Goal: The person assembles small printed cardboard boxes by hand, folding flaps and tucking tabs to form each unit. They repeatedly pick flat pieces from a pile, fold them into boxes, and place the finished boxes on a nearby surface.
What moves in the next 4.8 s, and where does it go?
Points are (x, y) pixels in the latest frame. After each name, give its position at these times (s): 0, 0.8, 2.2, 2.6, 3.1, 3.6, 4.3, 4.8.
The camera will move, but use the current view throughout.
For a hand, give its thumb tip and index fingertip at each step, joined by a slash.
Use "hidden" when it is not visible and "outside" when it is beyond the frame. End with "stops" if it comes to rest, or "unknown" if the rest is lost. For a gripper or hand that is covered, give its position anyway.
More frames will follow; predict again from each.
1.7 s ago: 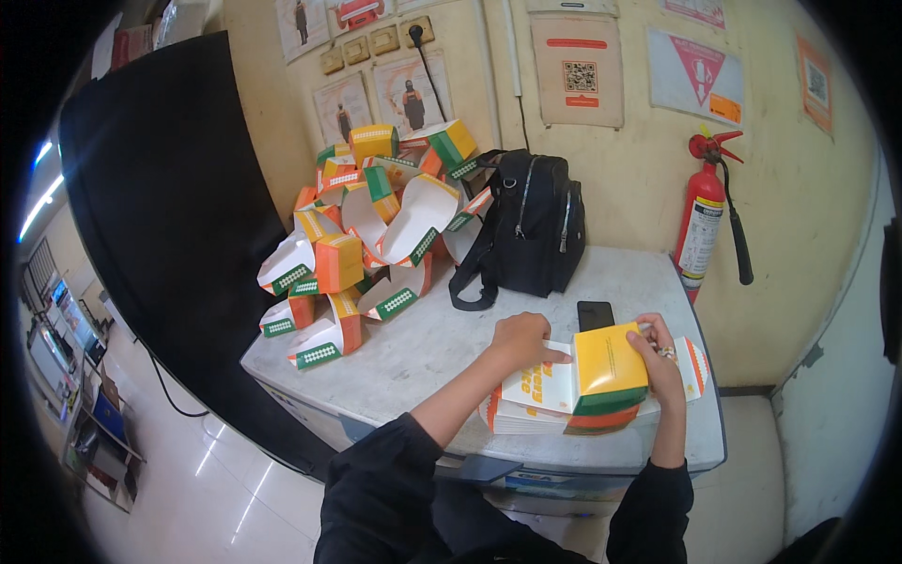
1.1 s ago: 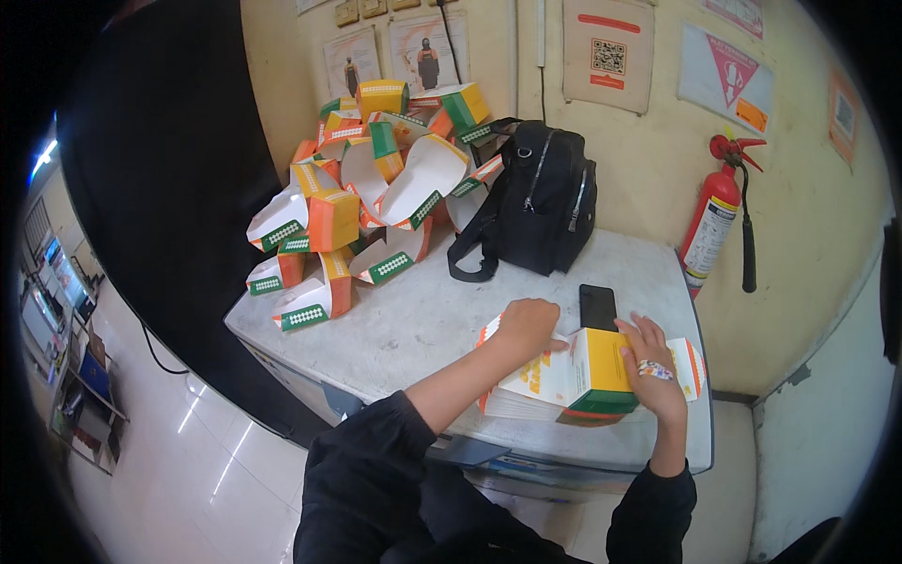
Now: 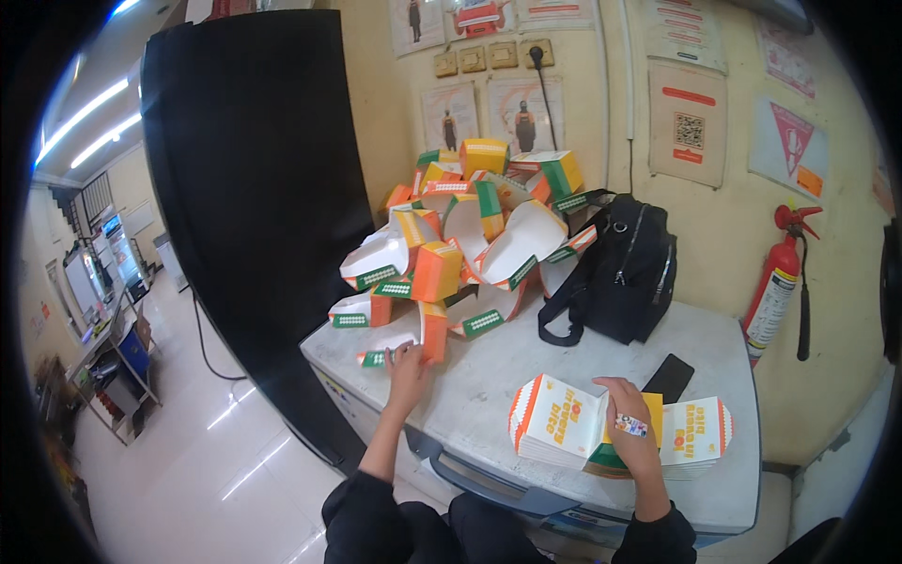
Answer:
printed cardboard box: (411, 337) (563, 367) (653, 415) (644, 424) (639, 418) (606, 436) (601, 449) (601, 449)
printed cardboard box: (438, 271) (438, 271) (438, 271) (438, 271) (438, 271) (438, 271) (618, 297) (646, 338)
left hand: (434, 364)/(426, 346) (532, 363)/(530, 333) (625, 394)/(600, 374) (634, 406)/(620, 371) (641, 406)/(625, 372) (607, 403)/(599, 363) (591, 410)/(596, 398) (600, 415)/(619, 407)
right hand: (612, 403)/(607, 381) (608, 437)/(628, 418) (673, 436)/(689, 427) (722, 401)/(750, 379) (681, 397)/(682, 388) (614, 408)/(617, 375) (607, 413)/(612, 378) (689, 390)/(659, 358)

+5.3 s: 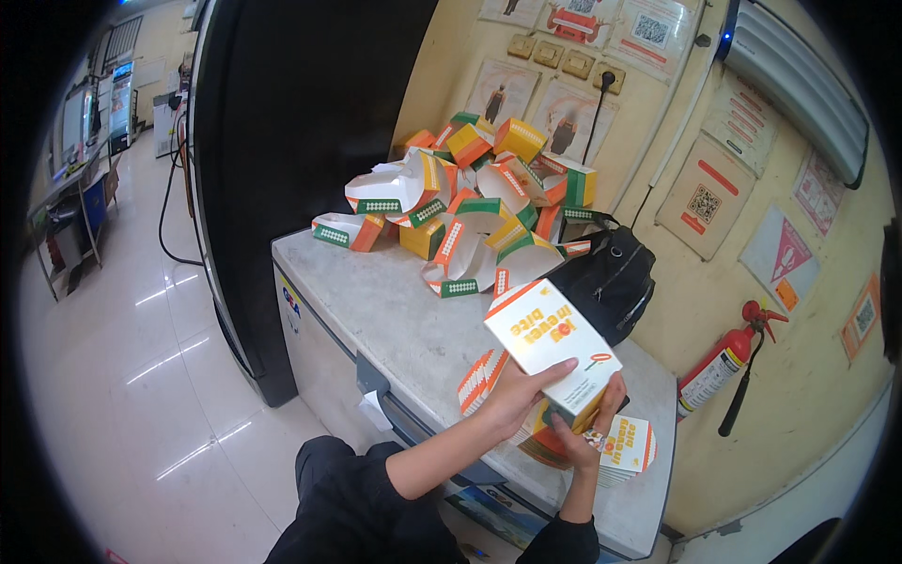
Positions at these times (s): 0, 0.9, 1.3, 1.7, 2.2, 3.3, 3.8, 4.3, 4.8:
printed cardboard box: (558, 352) (569, 397) (564, 409) (550, 411) (495, 364) (478, 364) (483, 367) (491, 385) (491, 388)
stack of nested cardboard boxes: (552, 441) (552, 441) (552, 441) (555, 435) (501, 389) (493, 388) (496, 392) (493, 410) (493, 408)
black phone with bead strap: (607, 388) (607, 388) (607, 388) (607, 388) (607, 388) (608, 393) (632, 401) stops
left hand: (569, 364)/(561, 342) (550, 401)/(536, 380) (533, 357)/(525, 314) (500, 387)/(519, 373) (520, 359)/(520, 337) (522, 403)/(533, 367) (529, 398)/(540, 360) (485, 352)/(485, 339) (473, 360)/(467, 338)
right hand: (550, 416)/(613, 371) (607, 406)/(624, 381) (591, 418)/(612, 394) (573, 406)/(584, 381) (516, 370)/(533, 345) (590, 399)/(610, 386) (562, 410)/(586, 368) (514, 450)/(551, 392) (518, 444)/(543, 380)

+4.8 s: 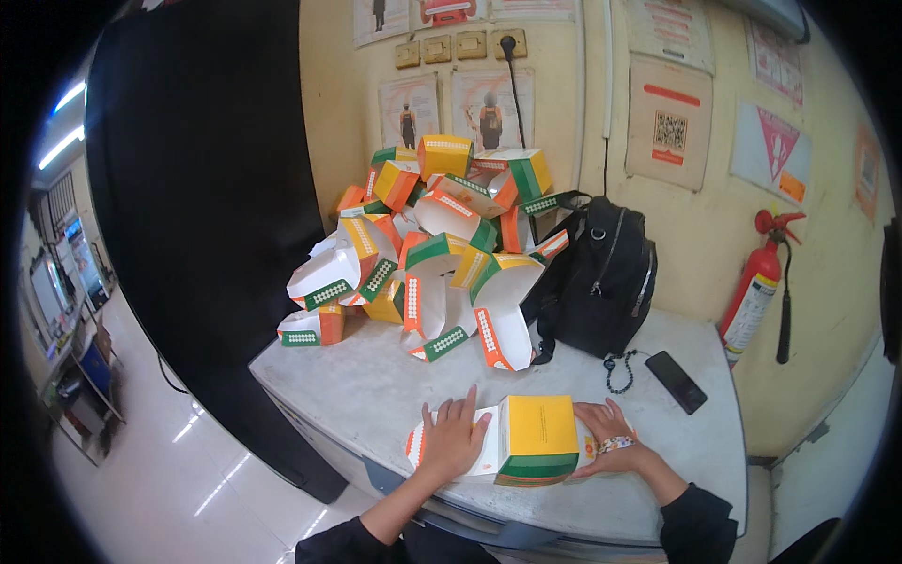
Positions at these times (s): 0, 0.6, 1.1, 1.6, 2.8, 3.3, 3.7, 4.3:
printed cardboard box: (517, 437) (512, 432) (508, 430) (480, 433) hidden hidden hidden hidden
printed cardboard box: (503, 310) (503, 310) (501, 305) (610, 401) (580, 414) (574, 420) (567, 421) (547, 431)
left hand: (486, 418)/(473, 393) (559, 446)/(570, 410) (565, 425)/(557, 372) (568, 440)/(559, 369) (543, 406)/(552, 382) (537, 406)/(554, 390) (539, 408)/(555, 393) (499, 393)/(494, 371)
right hand: (567, 484)/(571, 406) (582, 441)/(570, 407) (518, 351)/(508, 337) (674, 374)/(656, 330) (585, 432)/(606, 410) (589, 387)/(595, 378) (588, 387)/(588, 383) (546, 448)/(537, 399)

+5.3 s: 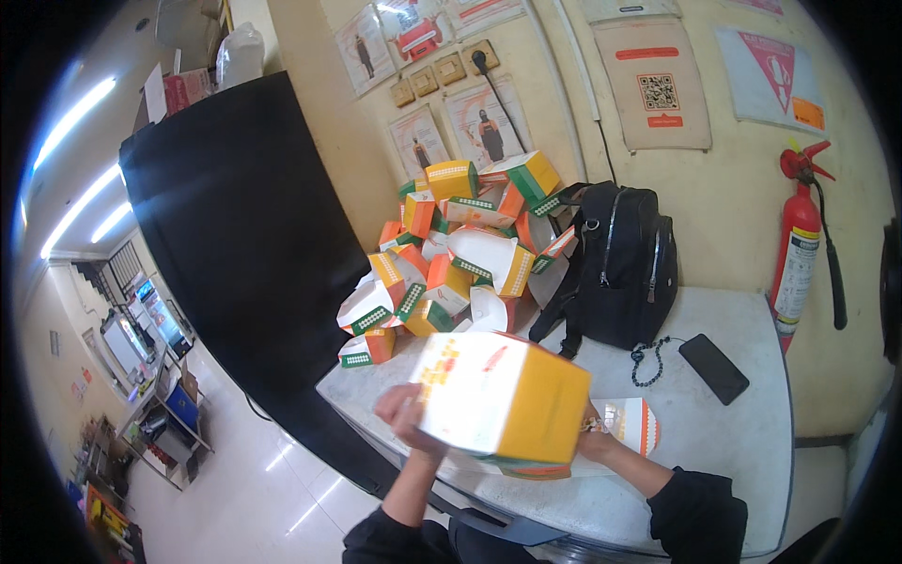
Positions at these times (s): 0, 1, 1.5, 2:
printed cardboard box: (500, 399) (529, 396) (511, 420) (513, 425)
left hand: (444, 395)/(416, 401) (489, 405)/(502, 412) (498, 439)/(482, 423) (501, 419)/(512, 388)
right hand: (548, 427)/(553, 378) (588, 389)/(559, 383) (560, 406)/(545, 386) (560, 416)/(537, 411)

